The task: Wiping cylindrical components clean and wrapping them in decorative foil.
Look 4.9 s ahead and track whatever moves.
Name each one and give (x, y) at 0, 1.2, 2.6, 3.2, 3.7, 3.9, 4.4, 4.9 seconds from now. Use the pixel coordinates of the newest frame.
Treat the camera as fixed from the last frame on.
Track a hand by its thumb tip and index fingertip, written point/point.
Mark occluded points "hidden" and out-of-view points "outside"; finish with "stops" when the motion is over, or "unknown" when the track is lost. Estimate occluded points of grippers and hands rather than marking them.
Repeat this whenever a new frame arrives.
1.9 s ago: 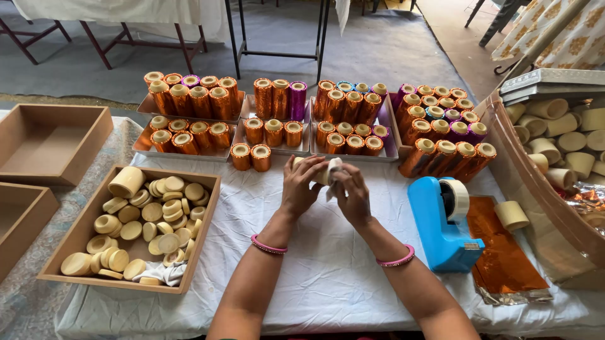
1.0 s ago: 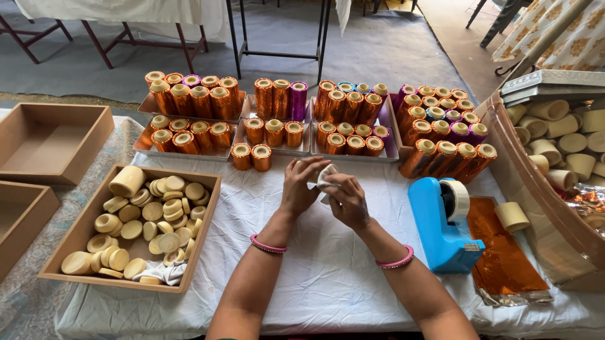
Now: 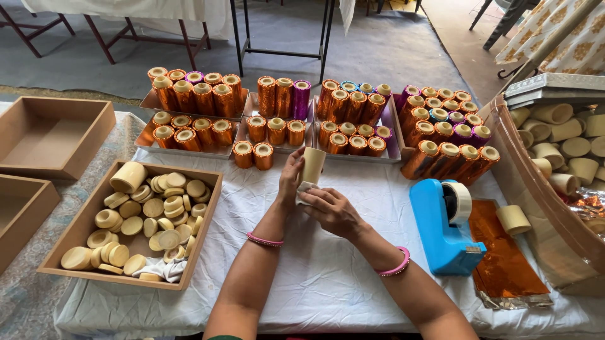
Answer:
white wiping cloth: (304, 194) (314, 188) (336, 184) (340, 174) (338, 166) (334, 169) (332, 172) (327, 197)
left hand: (301, 157)/(306, 148) (307, 158)/(312, 152) (313, 163)/(300, 145) (323, 172)/(299, 152) (308, 158)/(289, 147) (309, 159)/(303, 151) (307, 156)/(307, 158) (313, 161)/(302, 151)
right hand: (310, 210)/(302, 207) (317, 196)/(310, 190) (338, 176)/(335, 167) (342, 168)/(340, 163) (339, 178)/(339, 168) (335, 178)/(336, 159) (333, 182)/(331, 173) (333, 176)/(327, 178)

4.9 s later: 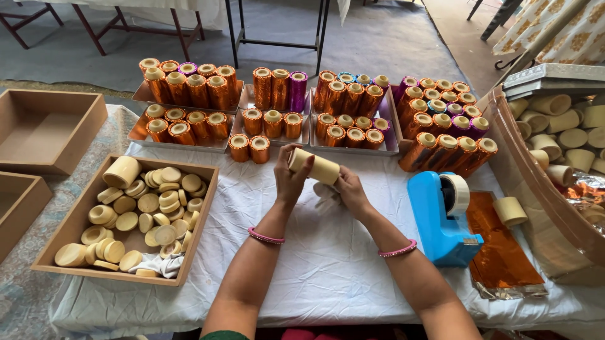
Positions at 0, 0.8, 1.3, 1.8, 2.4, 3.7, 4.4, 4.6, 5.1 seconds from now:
cream cylindrical tube: (314, 167) (309, 166) (312, 169) (318, 184) (318, 167) (316, 162) (319, 161) (319, 166) (320, 161)
white wiping cloth: (326, 193) (328, 163) (324, 158) (318, 209) (336, 179) (332, 158) (324, 170) (330, 172) (314, 173)
left hand: (312, 157)/(300, 147) (310, 156)/(300, 154) (309, 155)/(307, 157) (303, 158)/(308, 159) (298, 149)/(296, 149) (325, 171)/(319, 148) (324, 176)/(322, 146) (328, 179)/(330, 154) (312, 158)/(320, 149)
right hand: (332, 171)/(326, 173) (318, 185)/(322, 169) (312, 188)/(314, 165) (327, 182)/(313, 181) (317, 181)/(330, 159) (327, 173)/(327, 158) (321, 181)/(320, 164) (331, 174)/(335, 152) (323, 181)/(313, 174)

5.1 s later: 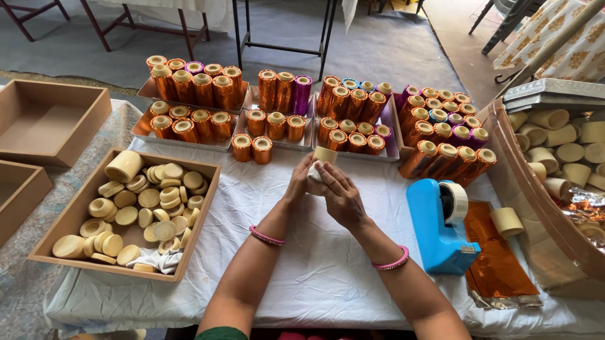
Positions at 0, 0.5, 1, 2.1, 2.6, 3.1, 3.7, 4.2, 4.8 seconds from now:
cream cylindrical tube: (322, 164) (318, 167) (321, 173) (324, 172) (325, 177) (322, 176) (315, 169) stops
white wiping cloth: (316, 176) (316, 176) (325, 169) (338, 157) (339, 165) (333, 164) (316, 186) (308, 180) (302, 190)
left hand: (314, 161)/(322, 152) (309, 158)/(314, 150) (316, 161)/(323, 154) (321, 163)/(323, 154) (323, 165)/(332, 160) (320, 164)/(326, 157) (304, 158)/(312, 152) (300, 157)/(310, 153) (297, 157)/(308, 150)
right hand: (325, 185)/(315, 176) (324, 183)/(317, 177) (333, 177)/(328, 172) (345, 174)/(337, 158) (341, 177)/(333, 165) (335, 175)/(328, 166) (318, 191)/(318, 183) (320, 190)/(310, 181) (310, 203)/(298, 195)

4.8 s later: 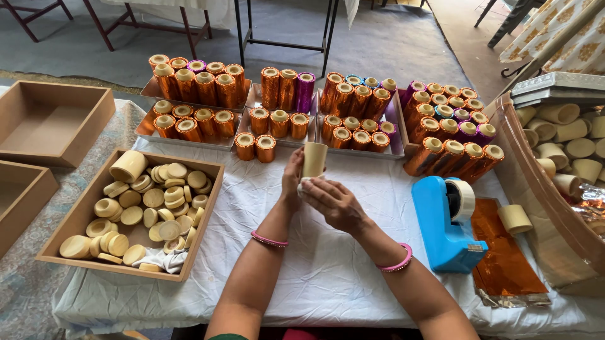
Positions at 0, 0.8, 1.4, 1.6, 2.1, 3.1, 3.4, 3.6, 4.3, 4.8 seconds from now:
cream cylindrical tube: (313, 165) (328, 175) (321, 172) (306, 163) (313, 166) (304, 169) (296, 166) (320, 177) (337, 200) (337, 196)
white wiping cloth: (304, 187) (342, 155) (331, 159) (302, 188) (309, 186) (373, 190) stops
left hand: (299, 154)/(310, 147) (325, 164)/(332, 155) (318, 163)/(325, 154) (294, 153)/(305, 146) (300, 153)/(318, 156) (300, 160)/(304, 153) (312, 178)/(291, 151) (329, 191)/(317, 163) (339, 214)/(338, 197) (335, 212)/(337, 196)
right hand: (312, 201)/(300, 193) (350, 169)/(342, 155) (337, 173)/(329, 162) (307, 201)/(295, 195) (312, 199)/(299, 195) (378, 188)/(405, 152) (579, 317)/(602, 304) outside outside outside

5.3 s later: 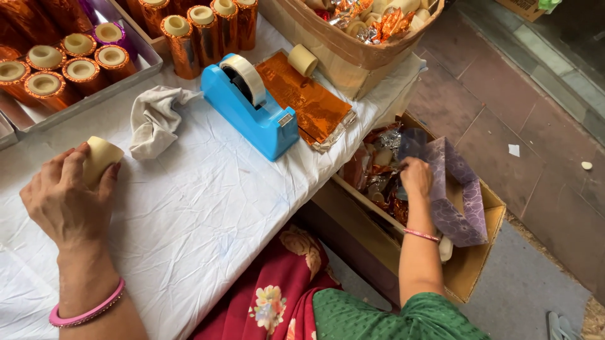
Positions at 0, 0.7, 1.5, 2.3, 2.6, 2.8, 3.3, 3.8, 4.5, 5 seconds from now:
cream cylindrical tube: (95, 163) (87, 172) (79, 170) (73, 179) (60, 179) stops
silver and orange foil sheet: hidden hidden (358, 167) (385, 140) (386, 152) (378, 163) (352, 137) (288, 112) (193, 115) (80, 109)
crumpled orange foil: hidden hidden hidden hidden hidden hidden (383, 150) (367, 151) (378, 188) (388, 185)
left hand: (110, 178)/(87, 164) (102, 184)/(76, 172) (97, 181)/(70, 169) (154, 158)/(134, 142) (349, 202)/(351, 165) (358, 196)/(365, 180) (344, 145)/(341, 132) (273, 118)/(273, 110) (168, 140)/(157, 117) (9, 141)/(25, 130)
right hand: (410, 173)/(401, 164) (394, 163)/(396, 149) (391, 143)/(393, 144) (391, 172)/(386, 167) (371, 184)/(371, 181) (367, 195)/(367, 190) (361, 177)/(365, 158) (383, 144)/(400, 124) (373, 173)/(372, 169) (371, 187)/(370, 182)

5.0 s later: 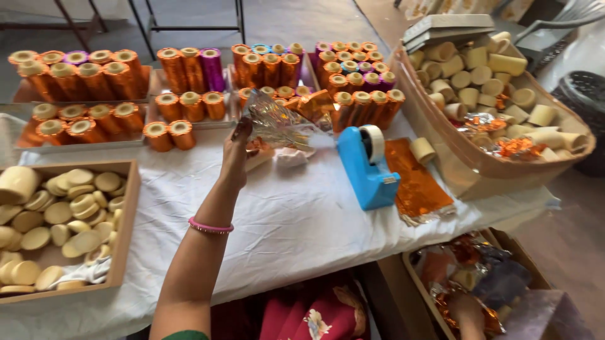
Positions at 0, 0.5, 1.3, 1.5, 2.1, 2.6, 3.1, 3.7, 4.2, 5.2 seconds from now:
cream cylindrical tube: (257, 159) (257, 159) (257, 159) (257, 159) (257, 159) hidden hidden (249, 150) (264, 174) (264, 174)
silver and orange foil sheet: (284, 123) (237, 127) (226, 137) (219, 140) (239, 140) (252, 139) (250, 136) (249, 150) (252, 157) (243, 158)
crumpled orange foil: (470, 310) (465, 315) (458, 323) (450, 325) (469, 315) hidden hidden hidden hidden hidden
left hand: (249, 124)/(255, 122) (207, 134)/(201, 126) (208, 141)/(207, 133) (198, 140)/(196, 134) (209, 141)/(205, 133) (206, 135)/(203, 129) (207, 130)/(204, 116) (227, 145)/(228, 133) (220, 148)/(214, 137) (203, 139)/(188, 126)
right hand: (448, 301)/(448, 295) (439, 214)/(445, 206) (432, 302)/(432, 294) (426, 297)/(423, 296) (421, 303)/(423, 296) (361, 187)/(363, 176) (270, 142)/(272, 130) (257, 160)/(255, 132) (279, 136)/(283, 134) (257, 199)/(263, 182)

